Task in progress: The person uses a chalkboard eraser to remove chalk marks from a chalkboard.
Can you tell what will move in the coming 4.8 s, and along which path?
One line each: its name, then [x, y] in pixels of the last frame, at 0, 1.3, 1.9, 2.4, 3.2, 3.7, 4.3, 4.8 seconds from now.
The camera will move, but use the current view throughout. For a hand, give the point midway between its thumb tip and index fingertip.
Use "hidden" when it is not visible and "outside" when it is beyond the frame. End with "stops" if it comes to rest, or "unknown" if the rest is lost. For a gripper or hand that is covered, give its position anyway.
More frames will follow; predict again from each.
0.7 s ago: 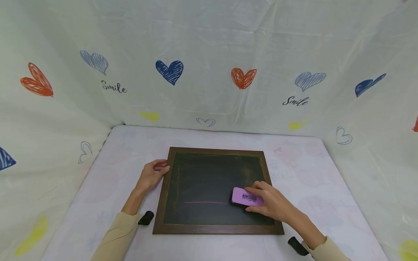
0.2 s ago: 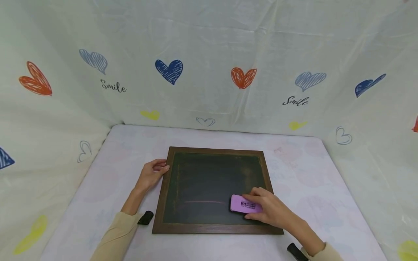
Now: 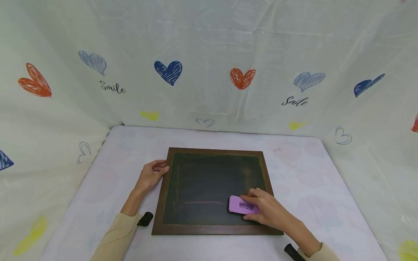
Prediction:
purple chalkboard eraser: [244, 206] [234, 204] [228, 202] [222, 201] [212, 200] [205, 201] [194, 203] [197, 203]
right hand: [240, 210] [231, 208] [224, 206] [218, 206] [207, 205] [199, 206] [189, 208] [193, 208]

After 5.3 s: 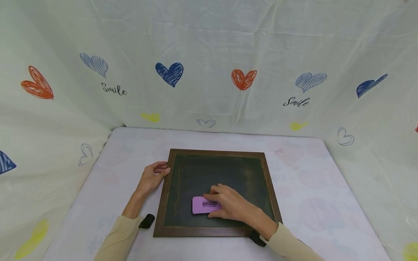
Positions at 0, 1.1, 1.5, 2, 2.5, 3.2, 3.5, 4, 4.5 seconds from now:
purple chalkboard eraser: [208, 205] [230, 205] [231, 205] [238, 196] [246, 188] [256, 174] [263, 169] [274, 162] [284, 158]
right hand: [203, 210] [225, 209] [227, 208] [234, 200] [242, 192] [255, 179] [261, 173] [273, 165] [283, 160]

